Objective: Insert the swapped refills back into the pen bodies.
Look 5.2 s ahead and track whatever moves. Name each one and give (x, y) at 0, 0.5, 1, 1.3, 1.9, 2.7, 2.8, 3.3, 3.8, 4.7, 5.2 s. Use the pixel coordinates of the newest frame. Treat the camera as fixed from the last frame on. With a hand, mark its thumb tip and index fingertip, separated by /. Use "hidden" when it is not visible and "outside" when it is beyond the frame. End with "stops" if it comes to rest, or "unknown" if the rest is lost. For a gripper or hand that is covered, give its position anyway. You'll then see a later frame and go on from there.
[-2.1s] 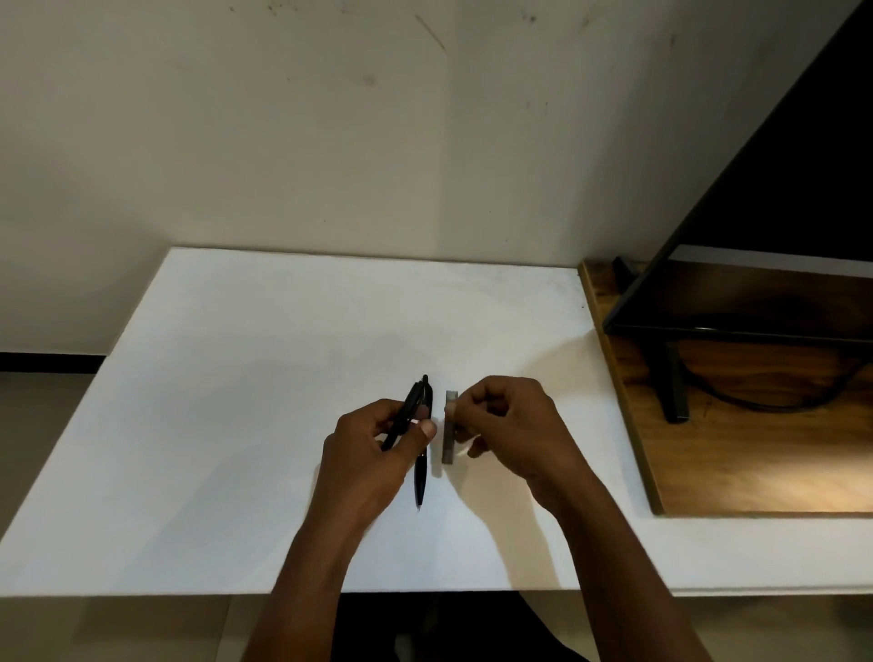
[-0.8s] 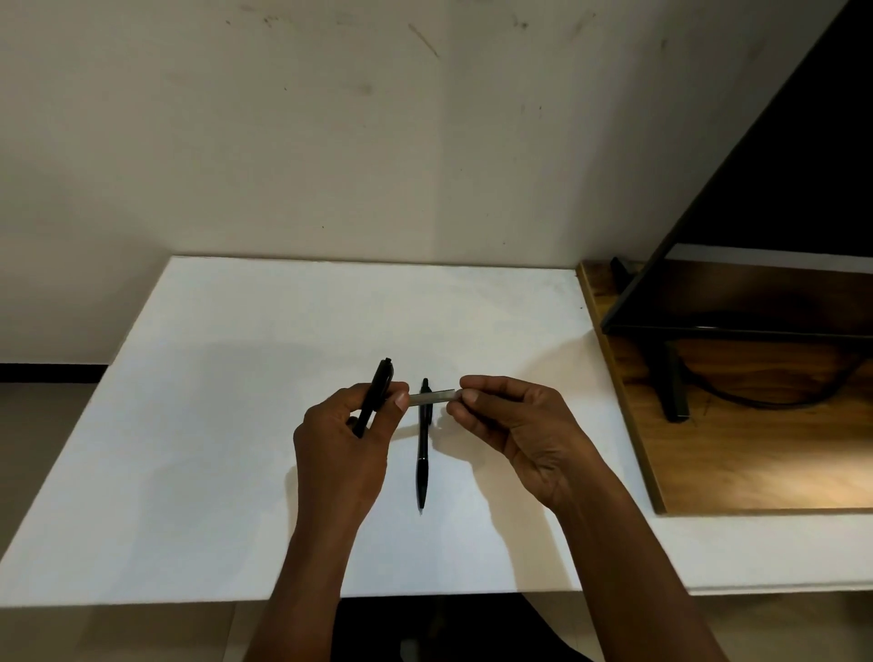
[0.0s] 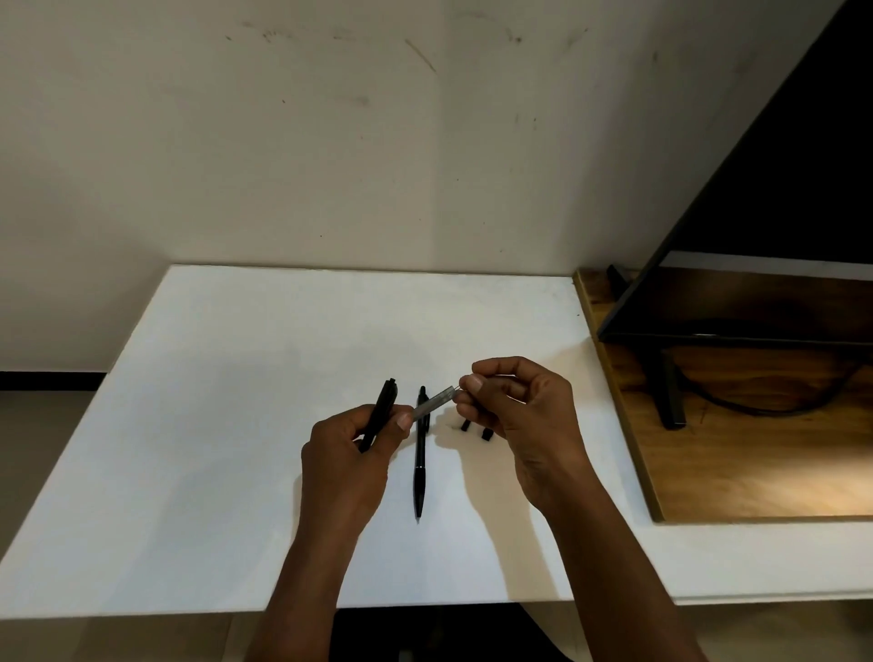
black mechanical pencil: (378, 415) (372, 414) (376, 417) (378, 418) (389, 428) (428, 445) (433, 449) (419, 438) (410, 440) (415, 442) (410, 437)
translucent grey lead case: (432, 403) (428, 400) (429, 402) (432, 400) (430, 406) (463, 445) (465, 452) (471, 463) (454, 470) stops
thin pencil lead refill: hidden hidden (457, 384) (459, 381) (480, 419) (507, 469) (514, 474) (503, 464) (492, 454) (460, 394) hidden
left hand: (403, 407)/(408, 406) (398, 406)/(402, 406) (403, 410)/(410, 413) (403, 414)/(412, 415) (416, 423)/(417, 424) (454, 454)/(457, 462) (457, 460)/(458, 471) (445, 445)/(443, 439) (433, 430)/(433, 454) (437, 432)/(442, 446) (429, 423)/(437, 436)
right hand: (470, 381)/(473, 372) (463, 389)/(467, 373) (472, 377)/(474, 369) (483, 371)/(482, 364) (488, 386)/(477, 364) (483, 428)/(471, 416) (484, 435)/(474, 425) (491, 451)/(487, 449) (478, 407)/(481, 398) (486, 368)/(491, 357) (437, 396)/(442, 389)

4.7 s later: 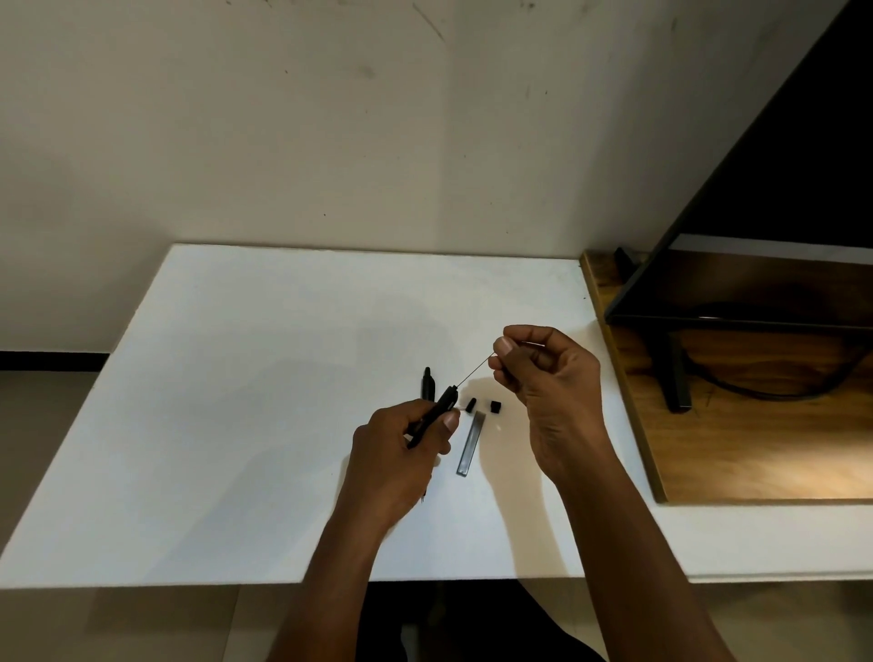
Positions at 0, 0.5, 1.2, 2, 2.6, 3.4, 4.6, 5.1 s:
black mechanical pencil: (430, 418) (424, 412) (399, 378) (412, 407) (415, 410) (404, 402) (429, 422) (434, 422)
small black pencil end cap: (471, 405) (471, 405) hidden hidden hidden hidden hidden (494, 380)
tiny white pencil eraser: hidden hidden hidden (440, 373) (433, 369) (425, 365) (454, 389) (462, 391)
left hand: (451, 408)/(456, 422) (443, 399)/(451, 413) (412, 369)/(435, 359) (433, 398)/(439, 391) (435, 401)/(443, 393) (417, 393)/(430, 390) (438, 418)/(450, 417) (443, 419)/(455, 419)
right hand: (501, 344)/(506, 333) (452, 371)/(457, 364) (464, 392)/(455, 395) (451, 365)/(444, 360) (447, 375)/(438, 375) (466, 392)/(479, 404) (486, 393)/(482, 397) (494, 391)/(491, 370)

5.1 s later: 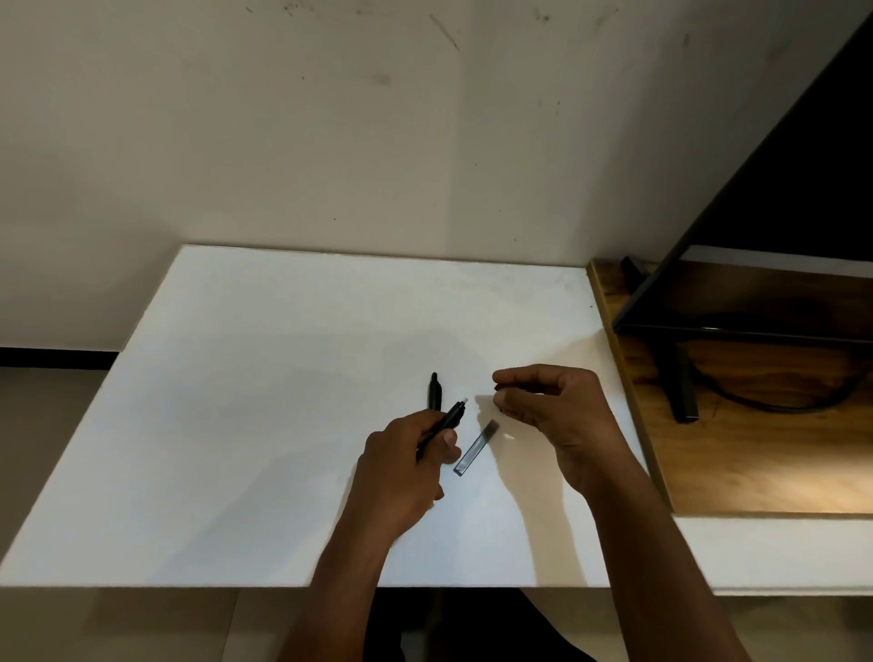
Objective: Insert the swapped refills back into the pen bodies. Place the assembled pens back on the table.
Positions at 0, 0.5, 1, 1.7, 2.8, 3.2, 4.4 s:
black mechanical pencil: (438, 430) (431, 416) (434, 419) (453, 383) (541, 396) (543, 396) (515, 405)
small black pencil end cap: (498, 389) (467, 390) (465, 397) hidden hidden hidden hidden
left hand: (446, 427)/(458, 428) (440, 414)/(450, 398) (443, 415)/(455, 399) (442, 391)/(446, 367) (465, 422)/(480, 413) (467, 423)/(483, 410) (437, 426)/(408, 431)
right hand: (498, 400)/(495, 379) (477, 398)/(472, 377) (473, 398)/(468, 377) (483, 346)/(456, 358) (586, 351)/(592, 370) (591, 345)/(590, 363) (507, 367)/(496, 364)

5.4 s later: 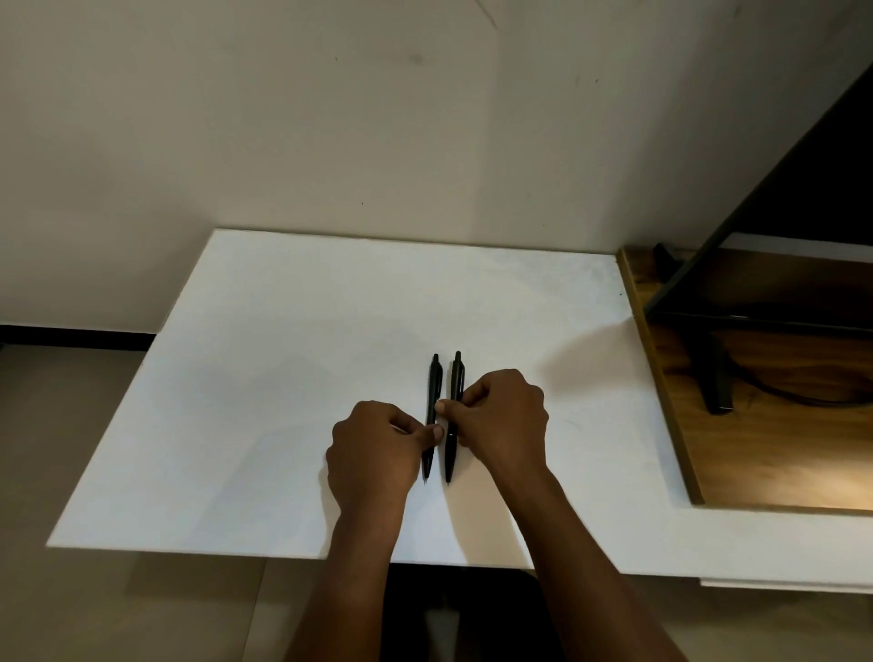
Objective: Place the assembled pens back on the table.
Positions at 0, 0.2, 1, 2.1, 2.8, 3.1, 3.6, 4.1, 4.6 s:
black mechanical pencil: (454, 416) (455, 412) (450, 418) (455, 376) stops
black mechanical pencil: (431, 415) (432, 414) (430, 416) (434, 374) (434, 374) (434, 374) (434, 374) (433, 414) (438, 412)
translucent grey lead case: hidden hidden hidden (517, 428) (503, 400) (502, 399) (512, 391) (490, 419) (491, 418)
left hand: (446, 416)/(426, 434) (447, 416)/(425, 432) (442, 418)/(428, 426) (502, 429)/(485, 427) (488, 404)/(476, 403) (493, 399)/(482, 401) (501, 404)/(489, 405) (422, 392)/(425, 389) (426, 387)/(429, 385)
right hand: (442, 400)/(460, 412) (445, 392)/(464, 406) (439, 404)/(462, 396) (527, 393)/(517, 385) (519, 375)/(518, 370) (518, 375)/(516, 367) (504, 375)/(504, 366) (479, 384)/(490, 384) (486, 383)/(493, 383)

